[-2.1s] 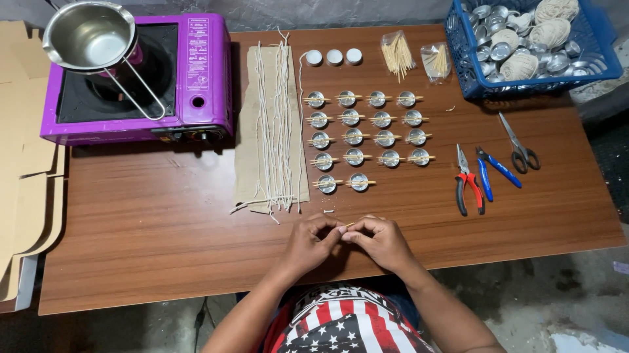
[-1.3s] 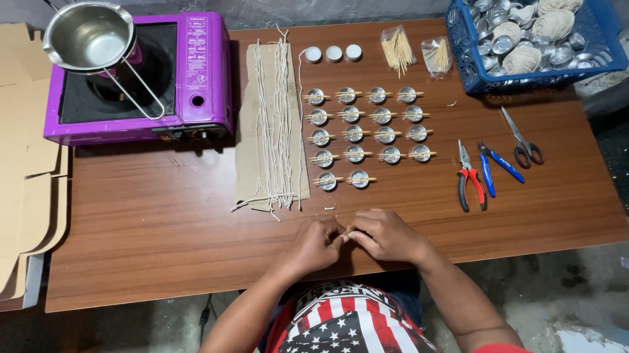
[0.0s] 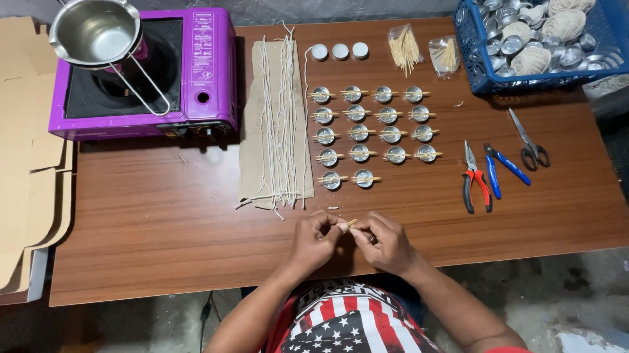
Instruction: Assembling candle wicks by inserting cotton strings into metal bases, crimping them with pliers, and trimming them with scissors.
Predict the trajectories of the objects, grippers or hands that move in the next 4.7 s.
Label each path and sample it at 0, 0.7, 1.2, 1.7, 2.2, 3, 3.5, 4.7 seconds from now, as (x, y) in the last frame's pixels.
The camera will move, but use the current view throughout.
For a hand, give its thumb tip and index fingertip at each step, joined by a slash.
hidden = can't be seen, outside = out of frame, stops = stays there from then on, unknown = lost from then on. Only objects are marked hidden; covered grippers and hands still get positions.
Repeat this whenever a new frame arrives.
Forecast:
wooden toothpick pair: (348, 225) (351, 223) (349, 227) (348, 224) (351, 219) (341, 213) (340, 208) (348, 214)
blue flush cutters: (499, 166) (499, 166) (499, 166) (499, 166) (499, 166) (498, 158) (427, 210) (368, 240)
left hand: (343, 226)/(347, 225) (350, 224)/(351, 222) (350, 232)/(347, 222) (347, 228)/(349, 223) (350, 222)/(352, 221) (340, 217)/(342, 218) (339, 211)/(342, 213) (347, 216)/(349, 219)
right hand: (352, 231)/(352, 228) (357, 220)/(354, 218) (357, 224)/(354, 226) (355, 221)/(352, 220) (356, 221)/(353, 219) (490, 166)/(499, 173) (438, 210)/(417, 204) (369, 235)/(368, 245)

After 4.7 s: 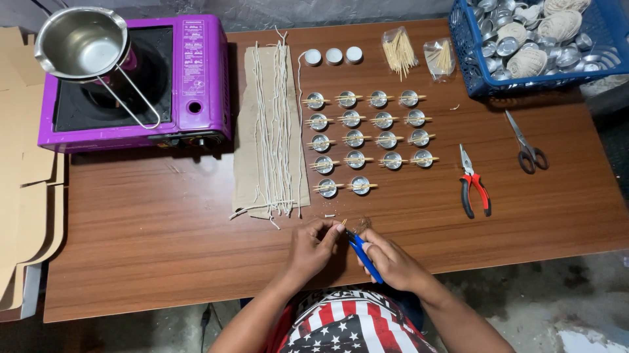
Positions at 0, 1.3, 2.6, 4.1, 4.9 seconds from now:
wooden toothpick pair: (343, 224) (332, 228) (344, 243) (342, 222) (338, 223)
blue flush cutters: (363, 253) (495, 173) (498, 183) stops
red and black needle-nose pliers: (471, 178) (471, 178) (471, 178) (470, 178) (377, 250)
left hand: (342, 226)/(344, 229) (332, 230)/(330, 236) (345, 255)/(343, 250) (337, 225)/(340, 221) (334, 229)/(337, 223)
right hand: (364, 245)/(364, 255) (485, 177)/(506, 169) (355, 243)/(351, 245) (459, 180)/(477, 190) (379, 271)/(367, 259)

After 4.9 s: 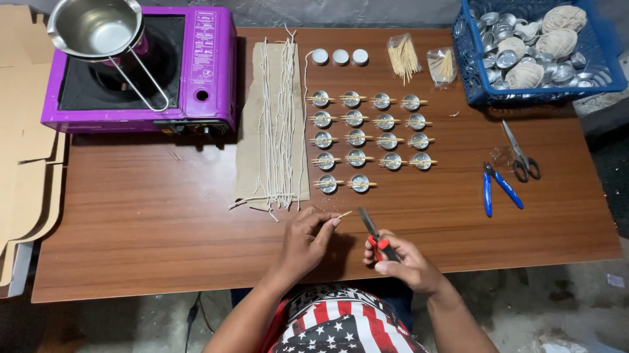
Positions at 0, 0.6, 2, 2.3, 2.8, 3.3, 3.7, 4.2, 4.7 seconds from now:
wooden toothpick pair: (340, 217) (338, 217) (332, 219) (332, 220) (332, 220) (331, 220) (332, 219) (331, 224) (331, 242)
red and black needle-nose pliers: (378, 243) (364, 243) (358, 241) (357, 241) (359, 244) (358, 242) (359, 242) (358, 242) (362, 248)
left hand: (336, 222)/(340, 216) (333, 221)/(337, 215) (328, 222)/(330, 220) (328, 223)/(330, 220) (328, 223)/(330, 221) (326, 224)/(329, 220) (327, 224)/(329, 221) (327, 228)/(328, 227) (327, 246)/(328, 245)
right hand: (378, 266)/(367, 253) (360, 266)/(369, 263) (356, 262)/(376, 264) (354, 269)/(359, 258) (356, 264)/(381, 267) (356, 266)/(365, 265) (356, 265)/(370, 266) (355, 271)/(381, 266) (362, 276)/(371, 266)

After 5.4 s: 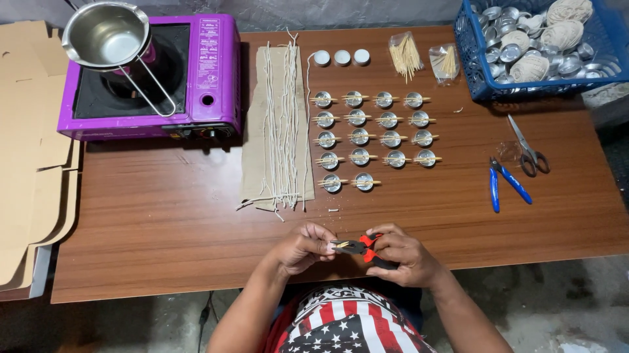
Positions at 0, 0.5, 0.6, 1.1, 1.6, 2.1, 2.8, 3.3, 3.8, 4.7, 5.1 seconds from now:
wooden toothpick pair: (339, 245) (340, 247) (340, 248) (340, 248) (340, 250) (341, 253) (341, 256) (343, 243) (341, 232) stops
left hand: (335, 250)/(336, 247) (336, 250)/(337, 248) (336, 251)/(337, 248) (333, 253)/(337, 248) (333, 255)/(334, 252) (333, 259)/(334, 254) (334, 260)/(335, 258) (339, 246)/(340, 247) (337, 235)/(339, 234) stops
right hand: (366, 272)/(376, 263) (368, 273)/(375, 261) (368, 275)/(376, 264) (369, 275)/(376, 262) (370, 278)/(370, 265) (371, 285)/(373, 266) (371, 283)/(373, 269) (369, 286)/(374, 273) (367, 276)/(365, 270) (365, 278)/(367, 274) (364, 281)/(368, 277)

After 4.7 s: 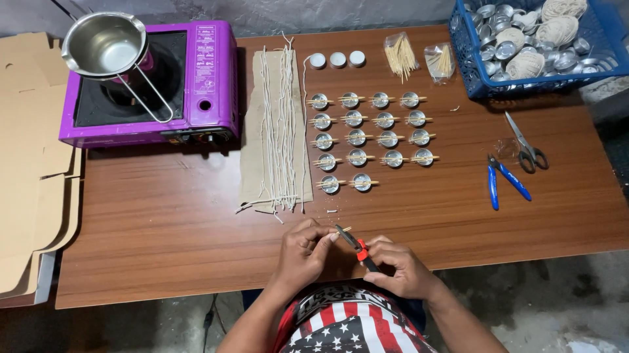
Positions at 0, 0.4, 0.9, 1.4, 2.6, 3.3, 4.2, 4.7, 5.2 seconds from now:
wooden toothpick pair: (339, 231) (340, 232) (339, 245) (344, 252) (337, 233) (341, 224) (352, 213) stops
red and black needle-nose pliers: (361, 251) (362, 251) (365, 252) (367, 254) (403, 224) (458, 196) stops
left hand: (335, 235)/(337, 233) (335, 235)/(339, 232) (334, 251)/(335, 248) (337, 257)/(340, 252) (338, 240)/(339, 234) (332, 229)/(335, 217) (325, 215)/(320, 214) (334, 216)/(335, 218) (333, 213)/(334, 214)
right hand: (364, 277)/(366, 273) (363, 279)/(367, 276) (367, 283)/(376, 270) (373, 286)/(376, 269) (402, 251)/(409, 246) (406, 217)/(405, 212) (361, 217)/(357, 212) (355, 220)/(353, 217) (356, 223)/(357, 222)

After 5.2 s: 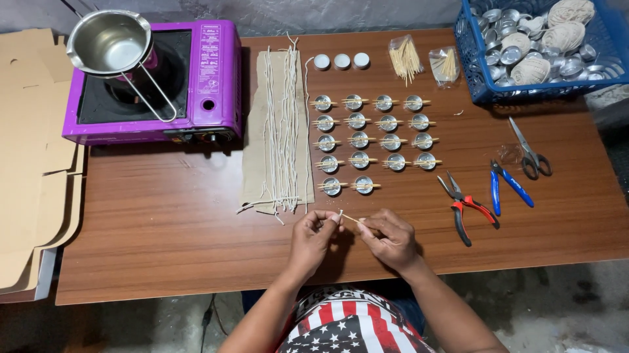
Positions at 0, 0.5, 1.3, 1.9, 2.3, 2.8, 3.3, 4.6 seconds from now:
wooden toothpick pair: (353, 220) (355, 222) (353, 233) (347, 241) (353, 237) (353, 239) (355, 237) (358, 238)
short white wick piece: (340, 214) (342, 215) (345, 228) (354, 236) (350, 234) (351, 238) stops
left hand: (336, 216)/(337, 216) (338, 219)/(338, 218) (345, 233)/(344, 223) (350, 248)/(351, 234) (351, 245)/(353, 234) (350, 249)/(349, 237) (345, 244)/(347, 239) (345, 245)/(349, 241)
right hand: (359, 226)/(359, 225) (360, 228)/(361, 227) (357, 237)/(357, 235) (354, 240)/(351, 239) (362, 237)/(357, 233) (363, 244)/(362, 241) (364, 236)/(364, 235) (371, 234)/(363, 233)

